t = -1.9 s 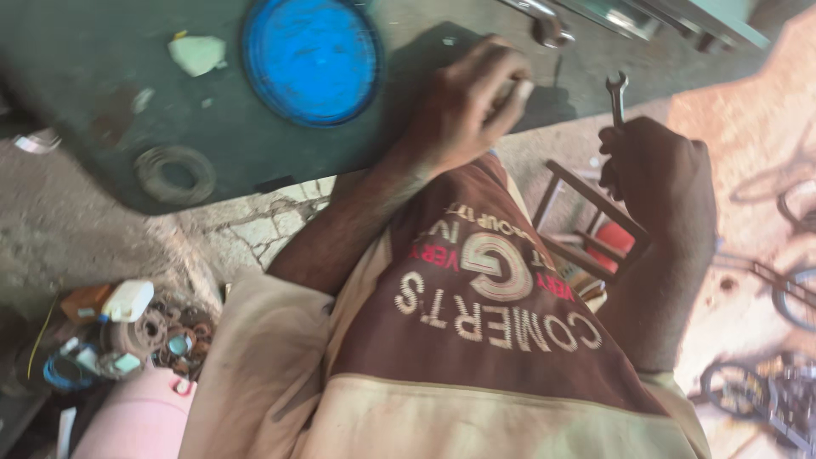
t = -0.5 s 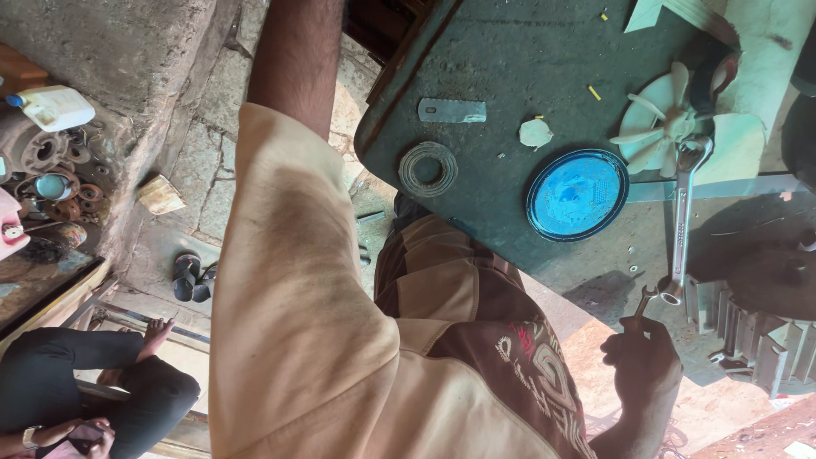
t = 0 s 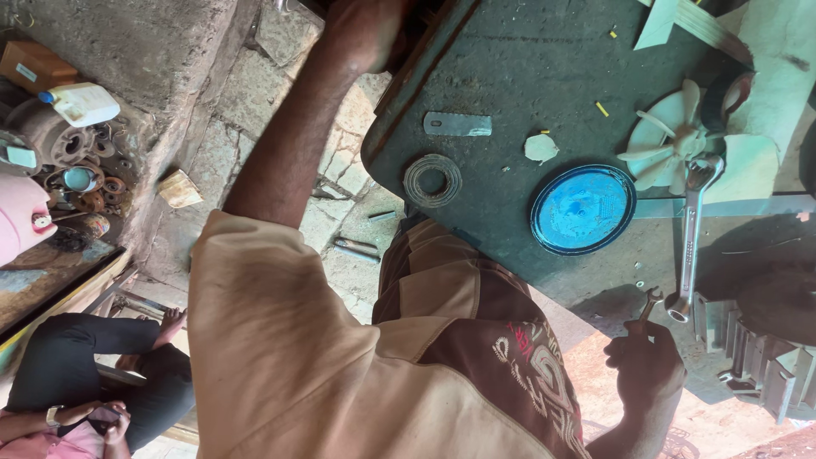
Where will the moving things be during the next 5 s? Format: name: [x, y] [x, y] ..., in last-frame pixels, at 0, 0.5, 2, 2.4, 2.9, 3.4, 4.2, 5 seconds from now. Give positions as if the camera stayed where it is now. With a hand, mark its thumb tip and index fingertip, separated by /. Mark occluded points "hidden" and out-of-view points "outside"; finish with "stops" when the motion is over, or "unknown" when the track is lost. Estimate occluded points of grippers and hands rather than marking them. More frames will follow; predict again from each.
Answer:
small open-end wrench: [646, 312] [655, 314] [697, 400] [639, 425] [615, 399] [610, 406] [625, 418] outside
silver combination wrench: hidden hidden [646, 260] [665, 405] hidden hidden hidden outside
left hand: [406, 24]/[409, 22] [359, 18]/[362, 16] [751, 239]/[776, 217] [653, 405]/[679, 406] [628, 357]/[674, 358] [614, 344]/[656, 339] [652, 428]/[710, 455] outside
right hand: [635, 323]/[627, 328] [644, 324]/[638, 328] [678, 408]/[670, 401] [630, 432]/[623, 424] [609, 409]/[603, 401] [604, 420]/[596, 405] [618, 426]/[611, 412] outside/[616, 458]

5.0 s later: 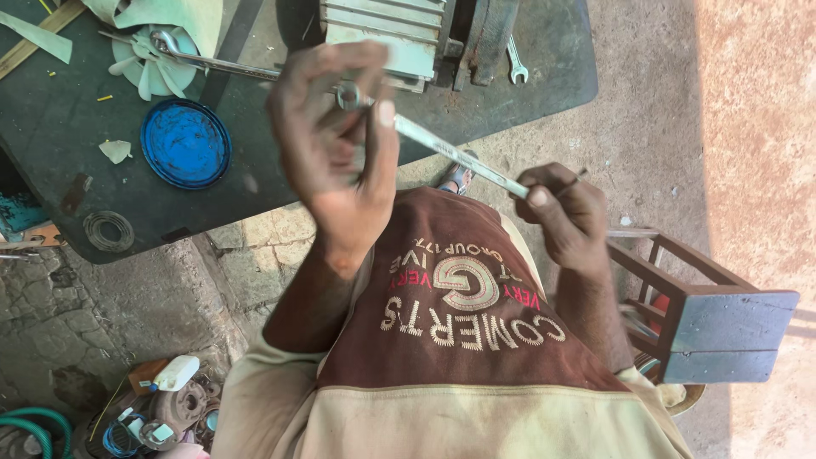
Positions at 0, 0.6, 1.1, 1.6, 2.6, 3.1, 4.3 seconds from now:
small open-end wrench: [569, 184] [505, 140] [516, 150] [493, 115] [494, 104] [504, 106] [494, 104]
silver combination wrench: [433, 143] [416, 128] [436, 108] [439, 101] [442, 105] [438, 102] [446, 106]
left hand: [386, 86]/[337, 36] [413, 152]/[417, 132] [434, 136]/[431, 98] [438, 129]/[439, 98] [439, 135]/[433, 100] [434, 130]/[431, 103] [441, 139]/[432, 105]
right hand: [535, 194]/[515, 191] [480, 149]/[472, 146] [494, 156]/[487, 158] [503, 131]/[500, 116] [498, 115]/[490, 128] [501, 132]/[507, 111] [489, 128]/[496, 97]

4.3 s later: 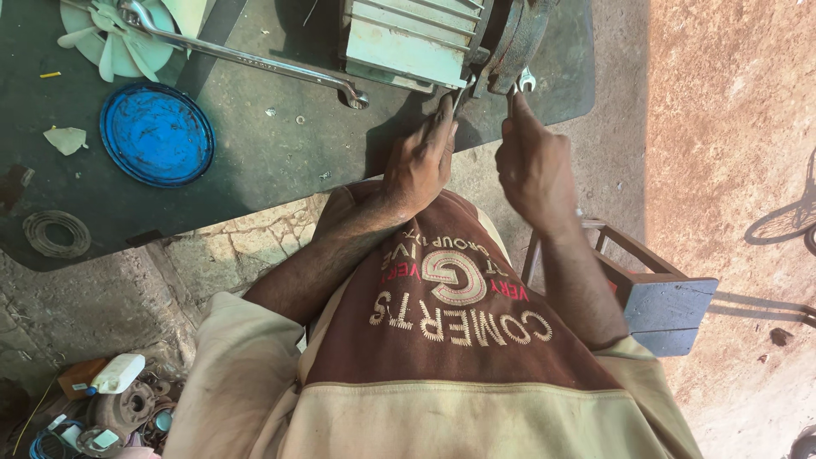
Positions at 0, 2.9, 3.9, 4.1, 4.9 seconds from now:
silver combination wrench: [459, 98] [342, 26] [555, 74] [553, 84] [538, 84]
double-ended ring spanner: hidden hidden hidden [563, 57] [526, 39]
rusty metal bracket: hidden hidden [665, 156] [570, 117] [652, 87]
left hand: [452, 133]/[445, 97] [399, 9]/outside [576, 50]/[578, 35] [580, 58]/[574, 45] [563, 60]/[565, 39]
right hand: [509, 124]/[515, 91] outside [693, 148]/[701, 168] [651, 147]/[650, 158] [678, 62]/[685, 78]

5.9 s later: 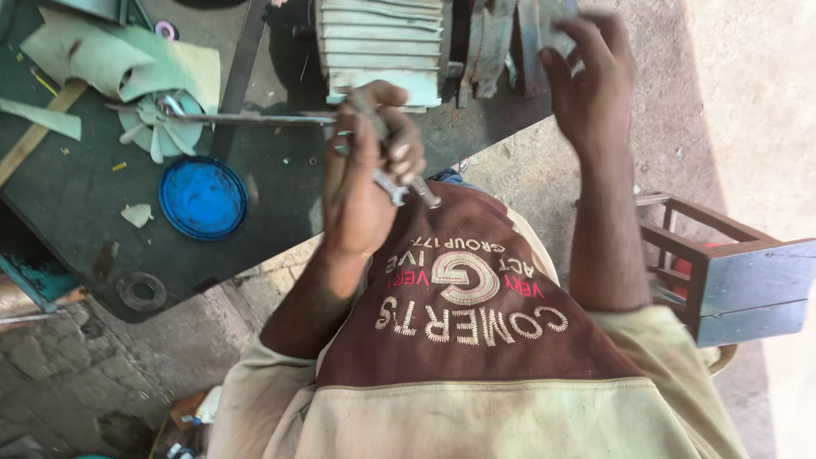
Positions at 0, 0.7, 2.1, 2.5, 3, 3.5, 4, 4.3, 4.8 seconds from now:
silver combination wrench: [380, 179] [412, 135] [413, 112] [430, 114] [422, 109] hidden hidden hidden hidden
double-ended ring spanner: [389, 153] [538, 143] [478, 138] [492, 138] [479, 144] [484, 141] [506, 135] [485, 138] [481, 147]
rusty metal bracket: [535, 48] [484, 70] stops
left hand: [362, 120]/[405, 111] [430, 161]/[415, 114] [427, 140]/[404, 104] [436, 132]/[422, 120] [433, 128]/[417, 111] [436, 122]/[421, 98] [440, 124]/[431, 110] [437, 128]/[424, 105] [437, 127]/[423, 103]
right hand: [542, 56]/[551, 38] [519, 177]/[518, 162] [481, 178]/[478, 165] [486, 171]/[486, 155] [476, 179]/[487, 144] [478, 194]/[491, 149] [499, 182]/[514, 132] [474, 174]/[487, 135] [478, 189]/[492, 142]

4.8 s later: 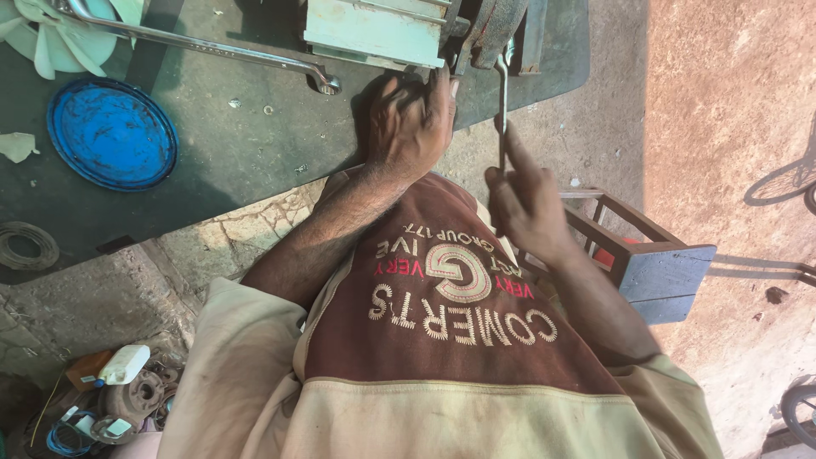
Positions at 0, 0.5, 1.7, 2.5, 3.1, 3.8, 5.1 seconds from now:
double-ended ring spanner: [502, 121] [506, 111] [519, 111] [510, 127] [492, 128] [496, 122] [490, 109]
right hand: [494, 170]/[514, 117] [495, 163]/[521, 107] [508, 158]/[534, 103] [507, 182]/[522, 122] [476, 165]/[500, 110] [478, 160]/[508, 109] [470, 153]/[500, 99]

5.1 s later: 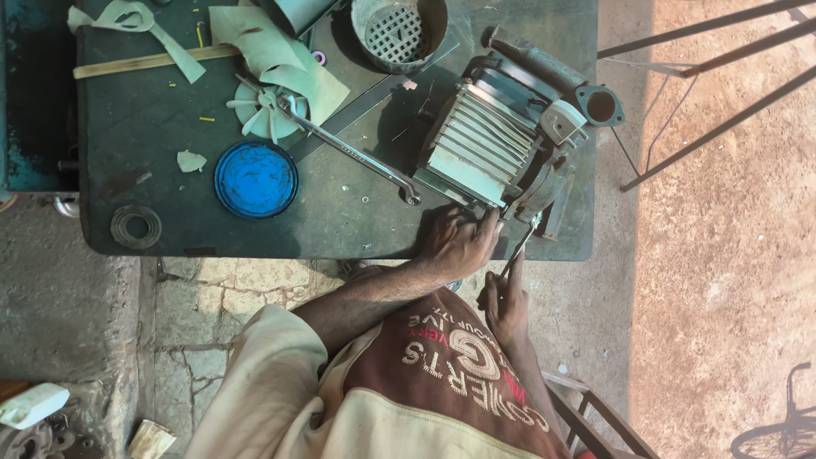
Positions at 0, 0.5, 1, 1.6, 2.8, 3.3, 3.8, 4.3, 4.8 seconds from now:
small open-end wrench: hidden hidden hidden hidden [595, 238] [588, 175] hidden hidden hidden
silver combination wrench: hidden hidden [502, 211] [460, 256] [548, 106] [548, 107] [552, 105] hidden hidden
double-ended ring spanner: [516, 252] [529, 263] [558, 269] [466, 254] [498, 131] [491, 130] [489, 131] [518, 106] [496, 103]
left hand: [496, 235]/[496, 206] [497, 237]/[498, 211] [495, 225]/[489, 221] [463, 225]/[478, 232] [537, 121]/[539, 100] [535, 124]/[536, 94] [532, 123]/[534, 102] [564, 81]/[562, 63] [536, 86]/[538, 71]
right hand: [493, 279]/[525, 249] [510, 303]/[529, 261] [533, 296]/[568, 269] [526, 235]/[529, 231] [613, 239]/[621, 238] [598, 187]/[602, 170] [594, 152]/[595, 146] [644, 81]/[627, 93] [630, 145]/[635, 132]

